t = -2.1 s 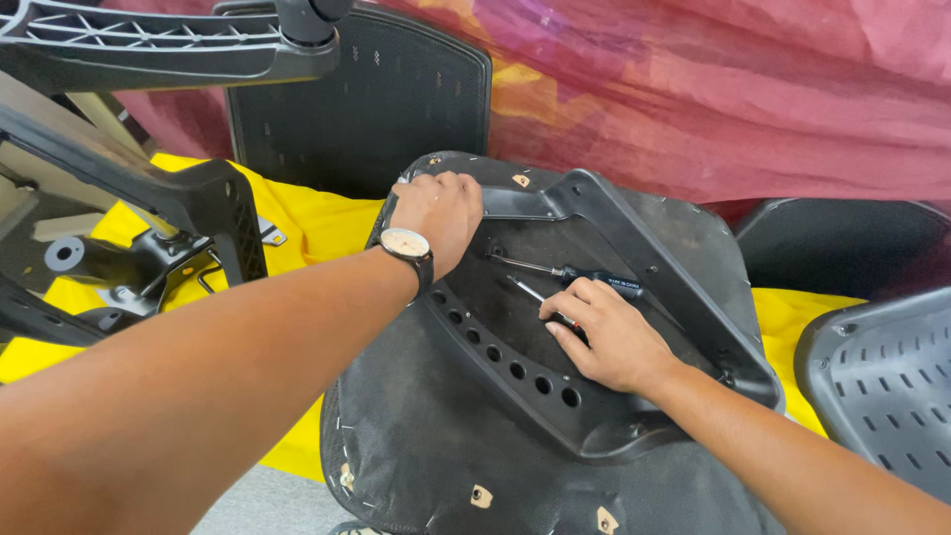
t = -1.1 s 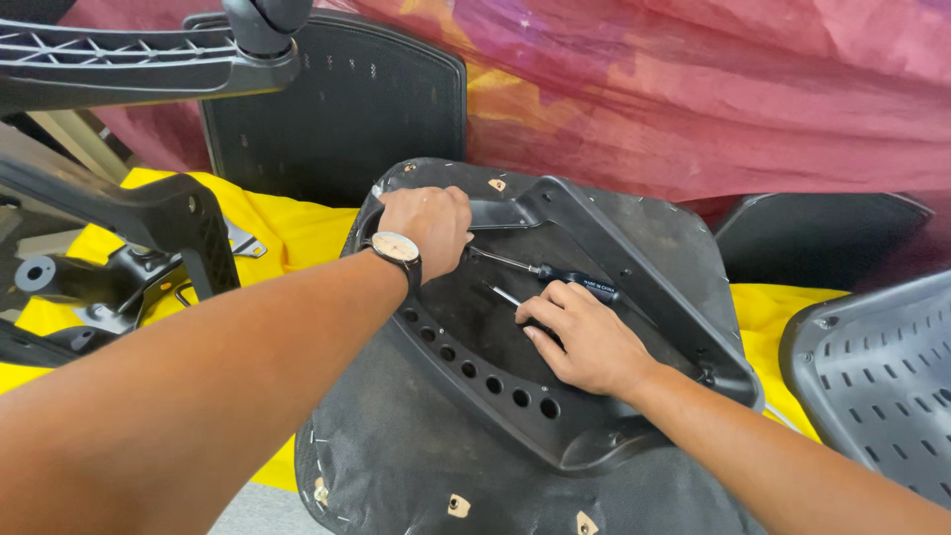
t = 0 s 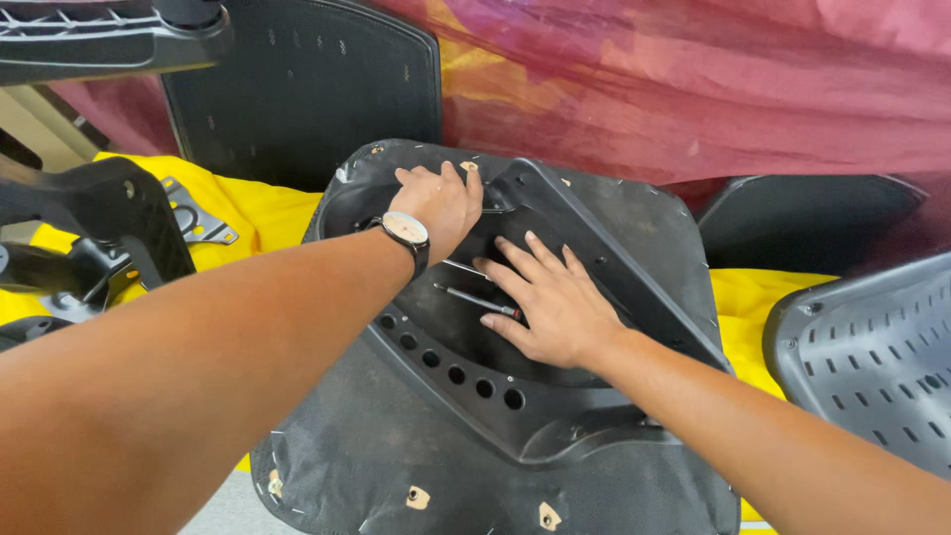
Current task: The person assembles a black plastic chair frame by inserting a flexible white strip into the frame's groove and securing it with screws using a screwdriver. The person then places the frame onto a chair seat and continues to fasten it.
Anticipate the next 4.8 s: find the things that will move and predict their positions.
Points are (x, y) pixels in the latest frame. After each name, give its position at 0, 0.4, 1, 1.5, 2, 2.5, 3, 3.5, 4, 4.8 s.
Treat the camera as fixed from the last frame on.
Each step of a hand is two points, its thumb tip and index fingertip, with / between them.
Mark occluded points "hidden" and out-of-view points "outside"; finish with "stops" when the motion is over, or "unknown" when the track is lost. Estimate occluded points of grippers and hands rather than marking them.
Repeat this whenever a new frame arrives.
black plastic armrest frame: (520, 312) (510, 316) (511, 313) (513, 291) (518, 286) (510, 305) (510, 307) (502, 310) (502, 309) (512, 298)
pair of screwdrivers: (498, 297) (498, 283) (495, 277) (499, 270) (502, 279) (500, 287) (499, 306) (500, 306) (518, 283) (513, 306)
left hand: (446, 220)/(476, 168) (447, 220)/(470, 176) (466, 217)/(467, 168) (458, 206)/(445, 176) (455, 204)/(443, 175) (440, 227)/(428, 199) (449, 223)/(442, 182) (490, 218)/(440, 174) (489, 218)/(441, 171) (411, 223)/(411, 201)
right hand: (490, 323)/(485, 264) (486, 310)/(485, 253) (485, 303)/(482, 245) (493, 290)/(484, 239) (500, 303)/(494, 250) (494, 315)/(489, 257) (502, 336)/(494, 279) (500, 329)/(496, 282) (508, 303)/(517, 244) (517, 341)/(511, 272)

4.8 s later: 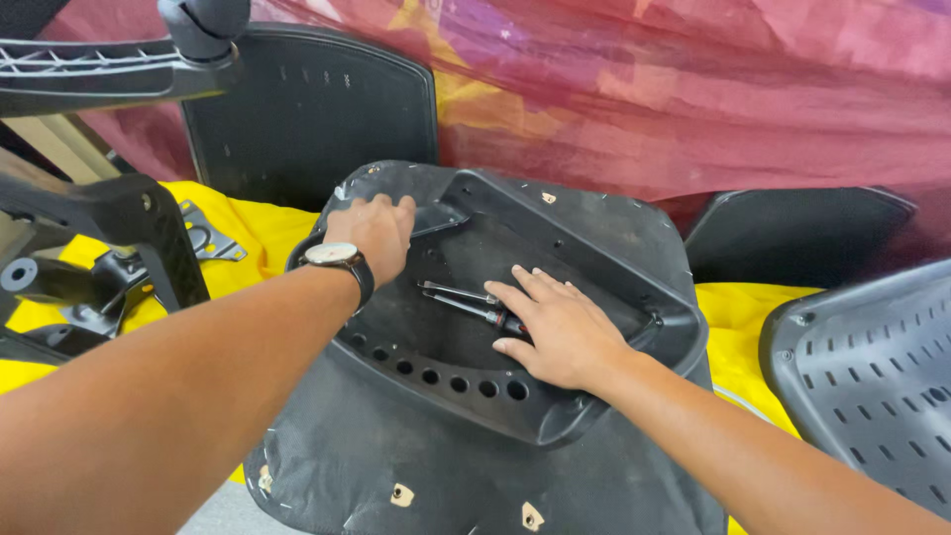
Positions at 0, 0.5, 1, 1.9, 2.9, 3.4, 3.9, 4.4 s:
black plastic armrest frame: (498, 308) (501, 297) (516, 309) (521, 301) (493, 236) (281, 163) (120, 136) (191, 145)
pair of screwdrivers: (493, 311) (526, 295) (812, 296) (732, 430) (732, 430) hidden hidden hidden
left hand: (400, 238)/(400, 218) (422, 235)/(391, 211) (428, 258)/(382, 235) (450, 311)/(374, 307) (361, 253)/(347, 239) (98, 167)/(76, 183) (54, 112)/(30, 79) (177, 168)/(128, 160)
right hand: (499, 345)/(492, 280) (542, 324)/(537, 286) (784, 308)/(789, 299) (738, 278)/(727, 286) (655, 222)/(642, 224) (448, 208)/(447, 182) (335, 166)/(350, 145) (299, 240)/(292, 226)

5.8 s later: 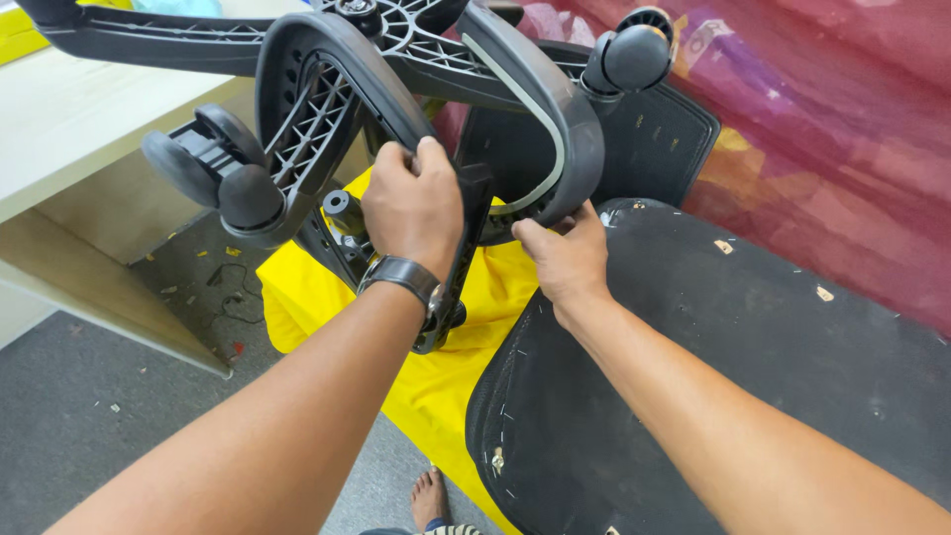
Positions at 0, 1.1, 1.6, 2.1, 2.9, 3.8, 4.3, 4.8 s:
black plastic armrest frame: (505, 163) (454, 185) (459, 174) (454, 151) (465, 144) stops
black plastic armrest frame: (357, 178) (365, 203) (231, 210) (311, 226) (766, 328) (740, 359) (710, 347) (690, 314)
left hand: (425, 137)/(424, 168) (397, 190)/(406, 183) (409, 204)/(406, 192) (451, 155)/(472, 158) (714, 376)/(691, 365) (632, 295)/(678, 222) (645, 283)/(703, 221) (728, 337)/(746, 259)
right hand: (516, 223)/(536, 198) (448, 224)/(471, 186) (405, 243)/(431, 210) (509, 229)/(532, 211) (890, 399)/(889, 415) (899, 417)/outside (879, 441)/outside outside

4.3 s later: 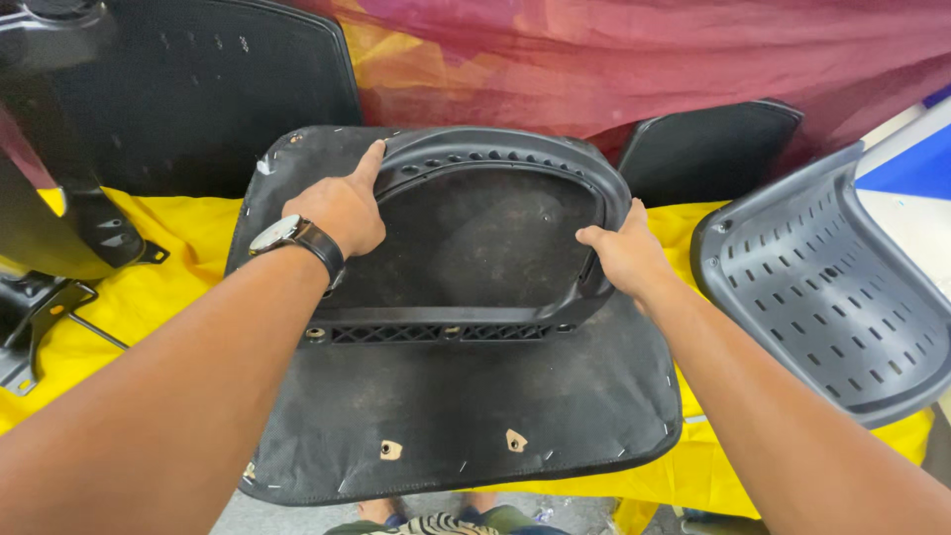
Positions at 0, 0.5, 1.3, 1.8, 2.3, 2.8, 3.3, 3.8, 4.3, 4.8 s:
black plastic armrest frame: (453, 241) (424, 224) (421, 249) stops
flexible white strip: (738, 404) (738, 404) (696, 316) (704, 309) (741, 293) (820, 251) (946, 124) (707, 151) (535, 168) (521, 162)
left hand: (363, 222)/(377, 137) (459, 224)/(432, 151) (503, 268)/(445, 196) (506, 267)/(445, 197) (505, 269)/(444, 197) (485, 272)/(426, 198) (489, 271)/(428, 200) (467, 159)/(461, 164) (435, 190)/(438, 206) (423, 180)/(417, 170)
right hand: (586, 234)/(633, 201) (679, 219)/(673, 216) (675, 317)/(675, 309) (687, 317)/(683, 301) (718, 304)/(712, 294) (796, 259)/(796, 256) (881, 149)/(879, 138) (659, 162)/(641, 131) (531, 198)/(519, 156) (600, 185)/(603, 167)

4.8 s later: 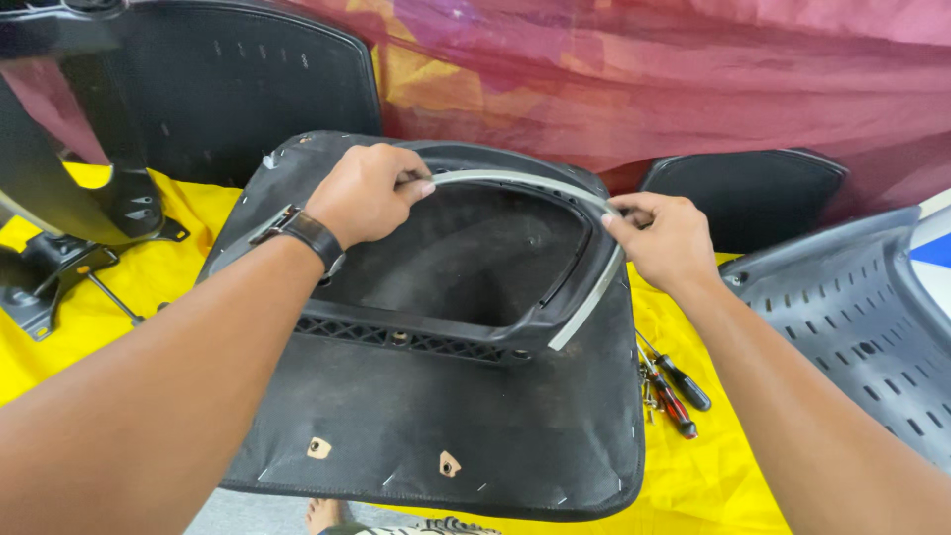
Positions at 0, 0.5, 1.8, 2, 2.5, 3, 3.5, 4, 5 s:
flexible white strip: (505, 175) (491, 165) (470, 181) (457, 182) (463, 191) (458, 183) stops
left hand: (429, 187)/(426, 178) (427, 172)/(426, 168) (475, 209)/(460, 204) (574, 275)/(548, 302) (578, 294)/(554, 299) (573, 286)/(561, 297) (573, 286)/(567, 293) (575, 287)/(562, 298) (581, 288)/(565, 289)
right hand: (606, 220)/(613, 204) (589, 236)/(592, 221) (573, 260)/(592, 229) (576, 261)/(591, 236) (579, 271)/(595, 244) (575, 255)/(587, 254) (576, 264)/(566, 264) (577, 262)/(565, 267) (587, 243)/(579, 252)

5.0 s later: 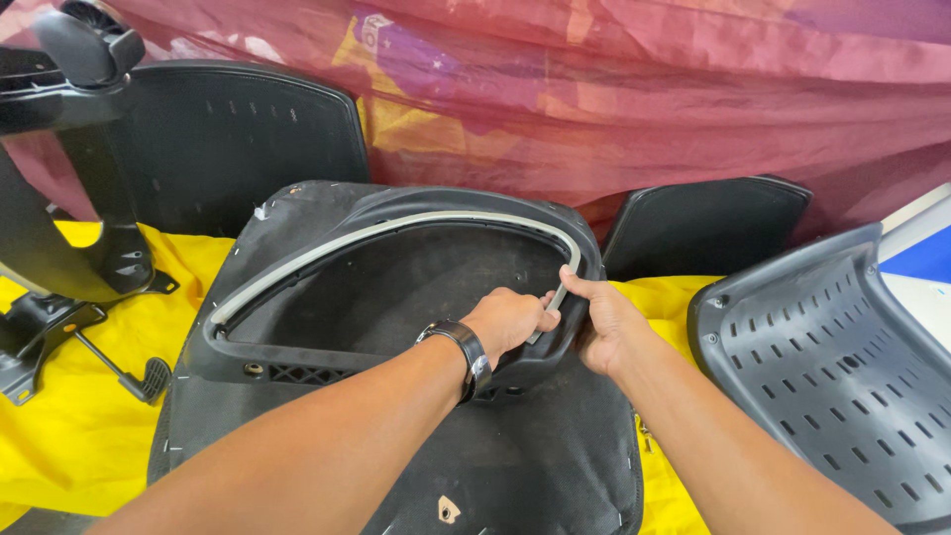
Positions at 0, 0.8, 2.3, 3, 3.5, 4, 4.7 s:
black plastic armrest frame: (404, 294) (399, 293) (397, 301) (388, 301) (391, 309) (393, 309) (392, 300)
flexible white strip: (441, 215) (436, 217) (435, 205) (421, 218) (419, 226) (420, 226) (411, 219)
left hand: (561, 314)/(546, 315) (561, 313)/(560, 318) (562, 308)/(542, 326) (551, 312)/(518, 337) (555, 320)/(520, 346) (557, 319)/(524, 343) (547, 316)/(530, 339)
right hand: (565, 269)/(557, 278) (562, 272)/(557, 283) (565, 248)/(560, 270) (560, 244)/(555, 265) (546, 260)/(531, 237) (523, 254)/(519, 233) (507, 238)/(505, 227)

